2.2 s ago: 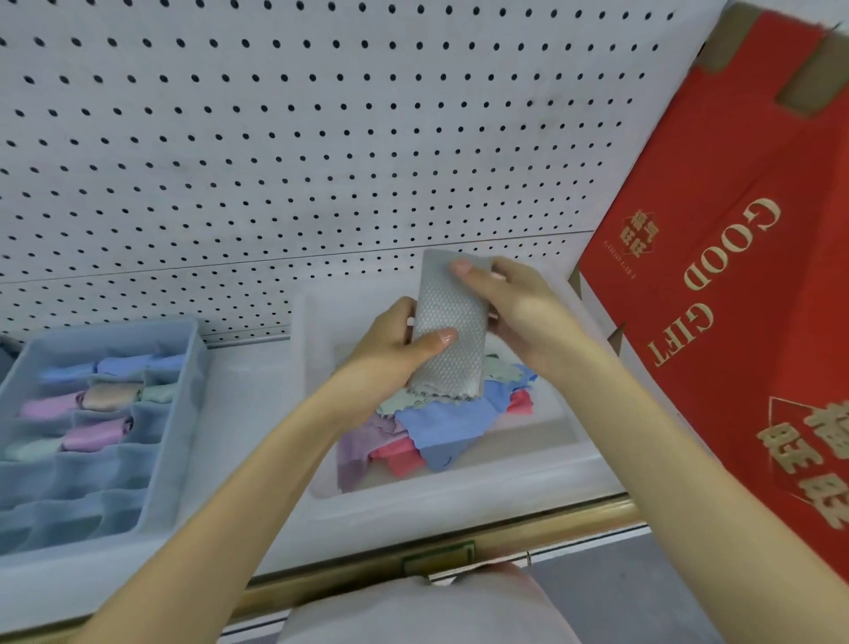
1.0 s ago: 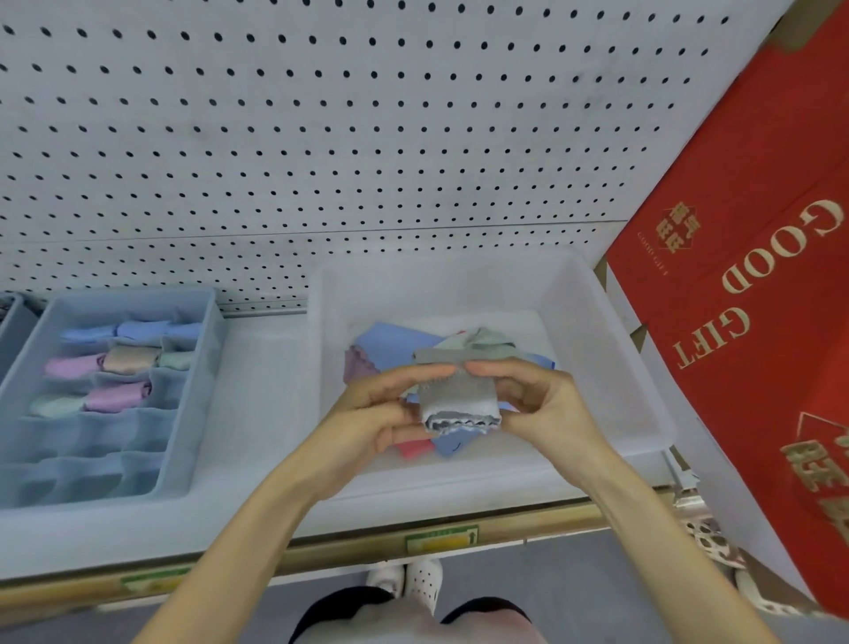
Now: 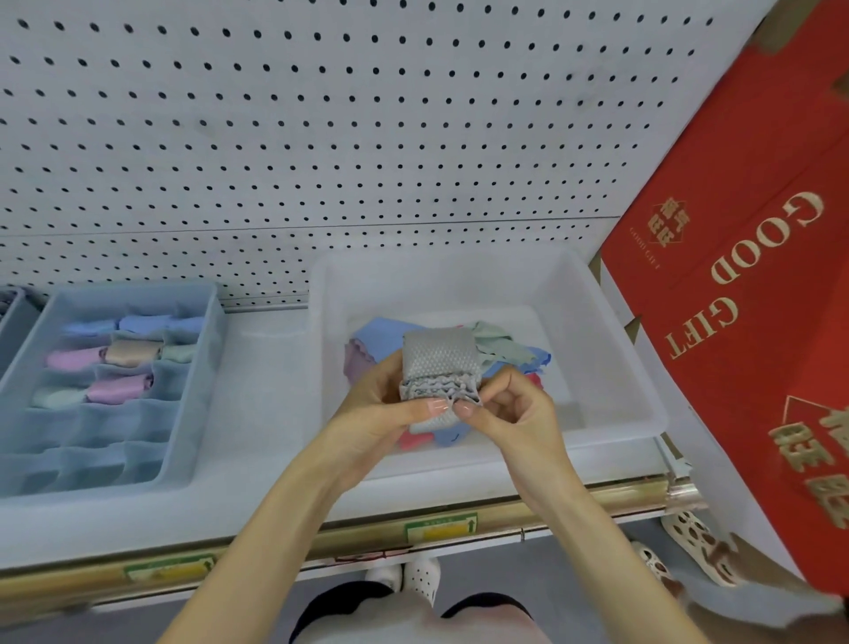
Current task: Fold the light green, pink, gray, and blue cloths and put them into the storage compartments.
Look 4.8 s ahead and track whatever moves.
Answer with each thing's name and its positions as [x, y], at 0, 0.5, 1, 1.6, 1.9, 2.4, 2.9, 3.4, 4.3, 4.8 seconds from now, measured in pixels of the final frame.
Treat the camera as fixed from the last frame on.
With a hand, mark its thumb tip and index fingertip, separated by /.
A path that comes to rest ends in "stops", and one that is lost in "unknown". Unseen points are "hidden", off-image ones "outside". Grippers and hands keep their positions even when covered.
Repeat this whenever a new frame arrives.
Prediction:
gray cloth: [440, 370] [439, 384] [441, 402] [336, 416] [187, 408] [28, 422] [159, 375] [147, 382] [158, 385] [164, 386]
left hand: [448, 412]/[452, 362] [460, 431]/[440, 370] [441, 420]/[441, 387] [303, 425]/[333, 403] [191, 400]/[194, 378] [15, 413]/[19, 400] [7, 429]/[10, 402] outside/[9, 411] [137, 376]/[149, 354] [365, 369]/[350, 331]
right hand: [450, 409]/[480, 410] [458, 416]/[473, 420] [453, 424]/[472, 415] [370, 413]/[350, 403] [203, 416]/[224, 401] [56, 431]/[50, 423] [183, 367]/[180, 362] [183, 385]/[170, 377] [267, 331]/[267, 333] [469, 394]/[461, 358]

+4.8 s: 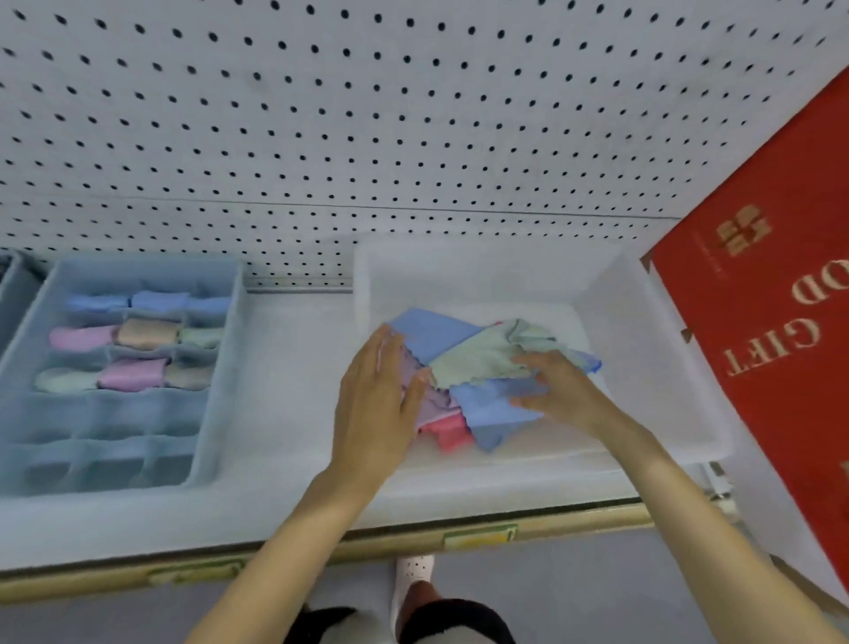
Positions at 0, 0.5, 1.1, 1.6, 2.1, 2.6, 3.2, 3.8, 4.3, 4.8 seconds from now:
light green cloth: [494, 352] [506, 342] [503, 342] [523, 312] [566, 255] [564, 282] [637, 385] [609, 365] [539, 294] [516, 320]
left hand: [416, 373]/[399, 329] [416, 373]/[406, 343] [495, 298]/[484, 319] [535, 241]/[545, 264] [605, 338]/[526, 203] [553, 216]/[518, 222] [760, 122]/[779, 132] [688, 188]/[686, 154] [500, 184]/[533, 205] [532, 162]/[483, 230]
right hand: [514, 401]/[506, 361] [483, 362]/[481, 371] [533, 317]/[534, 317] [549, 253]/[558, 244] [613, 162]/[626, 185] [699, 165]/[663, 206] outside/[800, 205] [702, 213]/[810, 165] [700, 191]/[702, 183] [607, 223]/[629, 245]

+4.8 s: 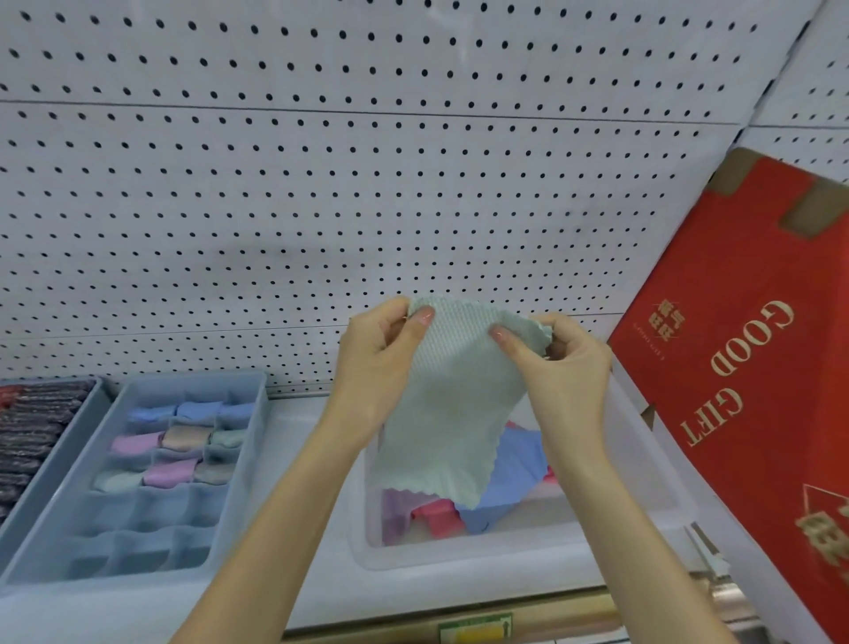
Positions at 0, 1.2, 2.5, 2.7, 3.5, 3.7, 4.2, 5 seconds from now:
light green cloth: [452, 398] [472, 411] [432, 339] [436, 334] [404, 255] [391, 256] [383, 419] [335, 457]
left hand: [432, 301]/[419, 339] [461, 342]/[489, 334] [394, 206]/[415, 204] [411, 217]/[433, 218] [373, 160]/[391, 155] [356, 156]/[378, 154] [294, 377]/[290, 372] [258, 463]/[267, 455]
right hand: [496, 329]/[513, 342] [481, 331]/[487, 321] [436, 442]/[444, 453] [436, 419]/[436, 373] [409, 366]/[410, 365] [428, 366]/[428, 367] [473, 422]/[467, 425] [445, 480]/[425, 474]

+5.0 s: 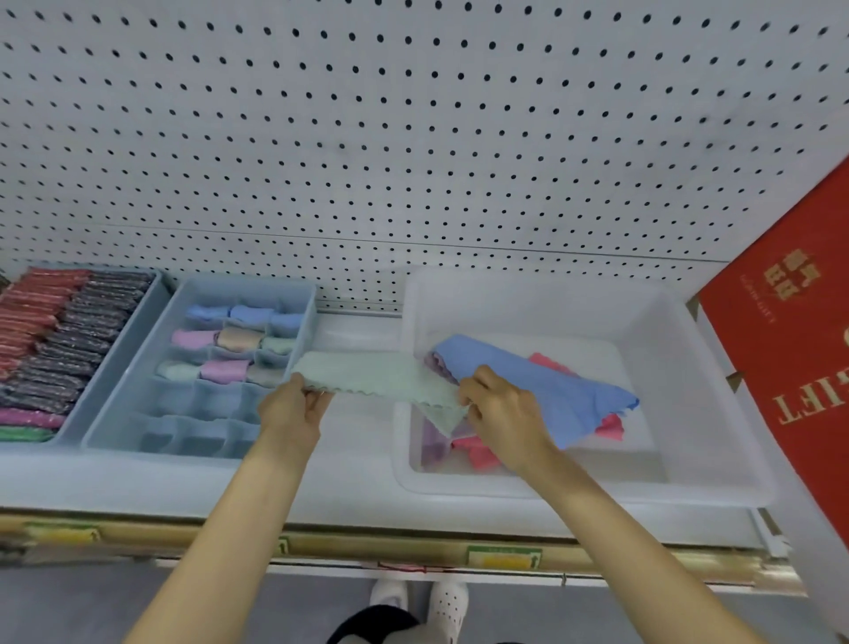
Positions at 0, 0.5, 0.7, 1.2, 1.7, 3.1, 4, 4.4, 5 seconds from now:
light green cloth: [382, 378] [365, 371] [364, 373] [386, 364] [489, 340] [523, 309] [495, 342] [499, 339] [491, 349]
left hand: [307, 373]/[315, 366] [297, 371]/[309, 359] [297, 370]/[308, 356] [290, 327]/[307, 314] [422, 222]/[434, 241] [549, 288]/[530, 259] [498, 305]/[503, 290] [455, 301]/[500, 293] [494, 294]/[513, 325]
right hand: [492, 417]/[473, 408] [434, 414]/[429, 413] [424, 390]/[432, 379] [441, 388]/[469, 373] [540, 412]/[489, 385] [521, 297]/[579, 334] [512, 321]/[508, 296] [537, 318]/[532, 310] [526, 341]/[513, 334]

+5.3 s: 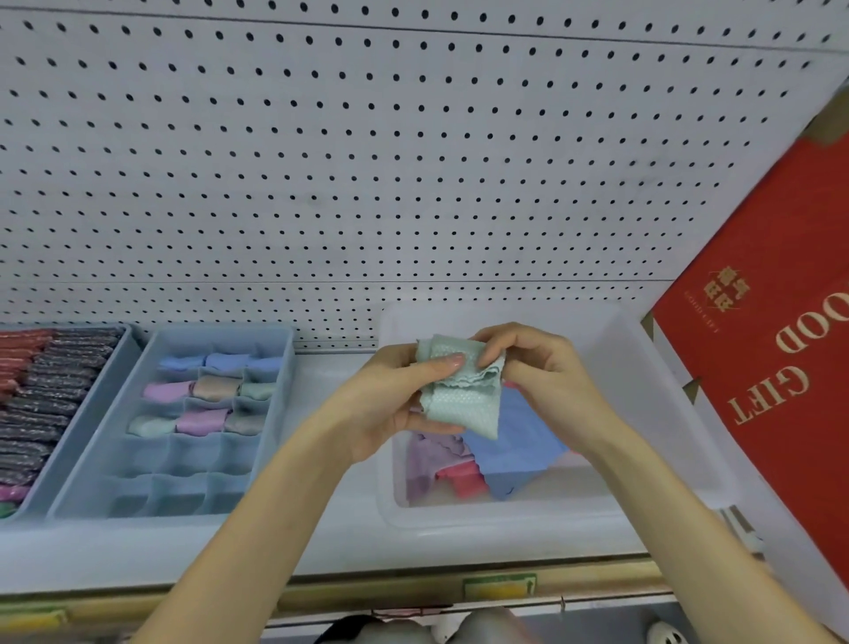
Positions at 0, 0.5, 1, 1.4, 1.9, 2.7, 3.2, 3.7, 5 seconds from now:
light green cloth: [462, 385] [445, 374] [435, 417] [421, 424] [266, 423] [127, 428] [128, 463] [135, 462] [135, 462]
blue cloth: [515, 445] [515, 445] [515, 445] [515, 445] [515, 445] [515, 445] [515, 445] [515, 445] [508, 407]
left hand: [462, 361]/[473, 363] [437, 375]/[451, 365] [412, 427]/[431, 417] [400, 404]/[425, 420] [266, 430]/[274, 424] outside/[27, 440] [17, 451]/[48, 452] [55, 435]/[95, 428] [430, 414]/[430, 404]
right hand: [496, 378]/[482, 373] [451, 394]/[450, 379] [446, 412]/[445, 410] [418, 419]/[430, 418] [276, 394]/[268, 408] [131, 435]/[142, 430] [128, 463]/[139, 456] [188, 423]/[189, 428] [504, 424]/[510, 431]

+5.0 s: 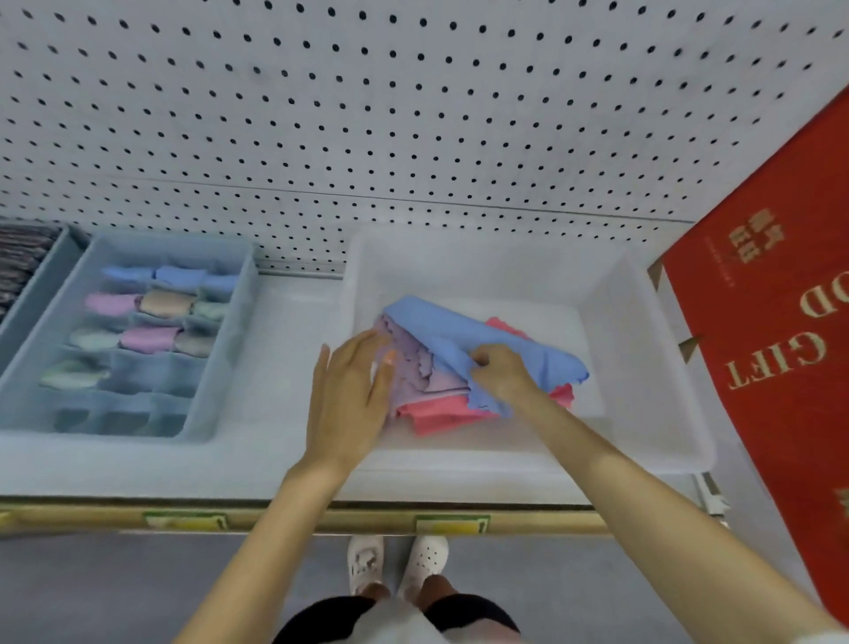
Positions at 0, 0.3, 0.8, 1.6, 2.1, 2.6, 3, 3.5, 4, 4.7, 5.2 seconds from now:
blue cloth: [480, 351] [499, 345] [474, 311] [528, 323] [517, 253] [504, 208] [515, 293] [502, 314] [503, 314] [514, 264] [525, 237]
left hand: [385, 352]/[392, 340] [475, 329]/[477, 261] [547, 183]/[483, 205] [588, 178]/[503, 221] outside/[415, 59] outside/[414, 64] [532, 120]/[510, 194] [506, 191]/[509, 266] [505, 199]/[524, 226] [475, 115]/[486, 184] [477, 141]/[469, 205]
right hand: [478, 367]/[482, 375] [490, 303]/[493, 323] [516, 336]/[532, 261] [577, 189]/[562, 239] [652, 282]/[609, 289] [679, 184]/[675, 194] [550, 154]/[552, 139] [546, 177]/[545, 178] [593, 223]/[613, 170] [637, 178]/[612, 176] [633, 153]/[656, 202]

